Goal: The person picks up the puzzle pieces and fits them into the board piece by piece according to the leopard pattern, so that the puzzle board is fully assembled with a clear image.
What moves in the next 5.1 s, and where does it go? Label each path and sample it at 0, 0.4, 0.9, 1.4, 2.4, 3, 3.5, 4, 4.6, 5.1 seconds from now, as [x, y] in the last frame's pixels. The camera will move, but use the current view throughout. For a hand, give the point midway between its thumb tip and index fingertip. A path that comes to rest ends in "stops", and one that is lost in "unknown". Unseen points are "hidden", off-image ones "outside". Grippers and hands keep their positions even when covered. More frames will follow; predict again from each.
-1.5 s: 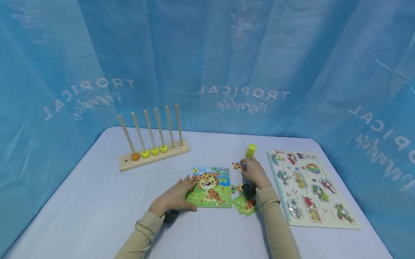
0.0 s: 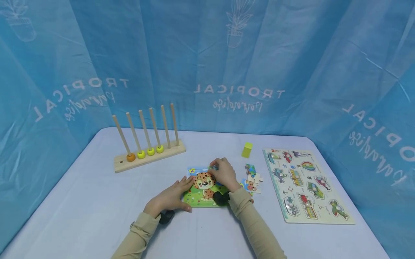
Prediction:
blue leafy corner puzzle piece: [250, 170] [251, 170] [252, 170] [251, 168] [218, 170] [218, 172] stops
right hand: [206, 167] [236, 157] [245, 168] [242, 163] [210, 171] [211, 172] [219, 170] [247, 169] [240, 182] [241, 179]

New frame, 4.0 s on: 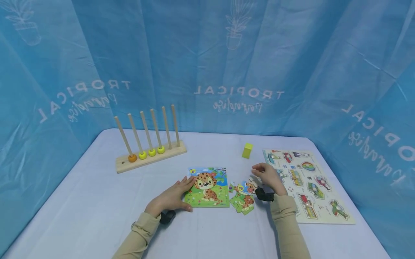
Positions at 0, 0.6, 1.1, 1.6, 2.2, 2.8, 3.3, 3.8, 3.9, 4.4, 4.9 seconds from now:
yellow bird corner puzzle piece: [250, 186] [249, 184] [248, 180] [240, 176] [205, 175] [196, 173] stops
blue-green edge puzzle piece: [253, 179] [253, 179] [253, 179] [253, 179] [253, 179] [253, 179] [253, 179] [253, 179] [253, 179] [254, 172] [246, 167]
right hand: [247, 169] [240, 182] [241, 179] [235, 167] [202, 170] [195, 172] [198, 169] [243, 169] [246, 173] [246, 173] [237, 170]

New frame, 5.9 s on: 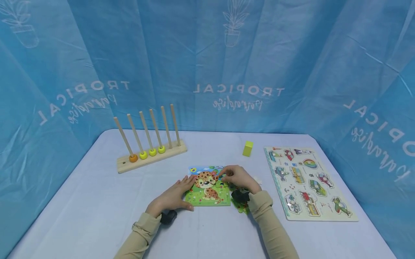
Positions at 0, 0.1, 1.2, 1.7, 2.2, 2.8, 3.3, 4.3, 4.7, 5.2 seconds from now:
leopard face center puzzle piece: [247, 188] [247, 188] [247, 188] [247, 188] [248, 187] [250, 174] [225, 172] [210, 180] [208, 183] [208, 183]
right hand: [216, 178] [215, 179] [215, 175] [238, 167] [243, 188] [242, 174] [218, 173] [204, 173] [226, 168] [234, 181]

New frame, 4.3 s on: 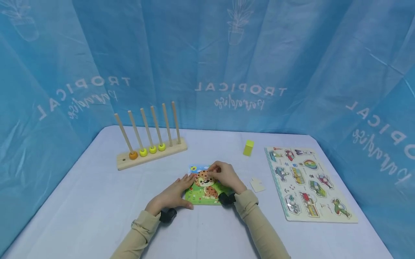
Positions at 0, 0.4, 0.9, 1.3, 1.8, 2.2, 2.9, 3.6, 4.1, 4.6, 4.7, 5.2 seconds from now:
leopard cheek edge puzzle piece: [237, 186] [237, 186] [237, 186] [238, 187] [241, 174] [239, 168] [209, 181] [200, 183] stops
right hand: [204, 172] [227, 168] [234, 181] [235, 182] [236, 176] [234, 169] [210, 179] [199, 178] [197, 177] [201, 175] [207, 174] [251, 174]

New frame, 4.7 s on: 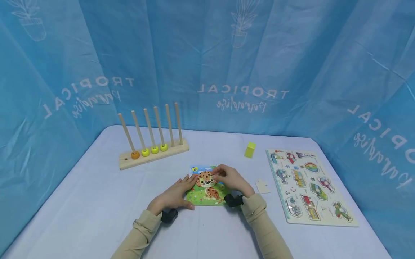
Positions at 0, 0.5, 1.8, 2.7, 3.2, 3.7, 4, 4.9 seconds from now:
grass and tail corner puzzle piece: [263, 186] [263, 186] [242, 177] [251, 177] [248, 172] [247, 170] [229, 178] [222, 193]
right hand: [209, 174] [252, 176] [235, 176] [244, 176] [247, 174] [246, 167] [229, 173] [213, 189]

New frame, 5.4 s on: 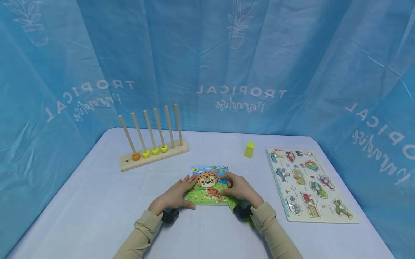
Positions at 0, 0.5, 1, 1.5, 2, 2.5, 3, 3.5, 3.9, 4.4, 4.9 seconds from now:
green grass corner puzzle piece: [232, 204] [232, 204] [235, 202] [236, 184] [207, 186] [200, 191] [199, 195] stops
right hand: [215, 186] [220, 186] [232, 201] [233, 185] [206, 183] [198, 190] [195, 193] [196, 186] [198, 184] [228, 179] [243, 205]

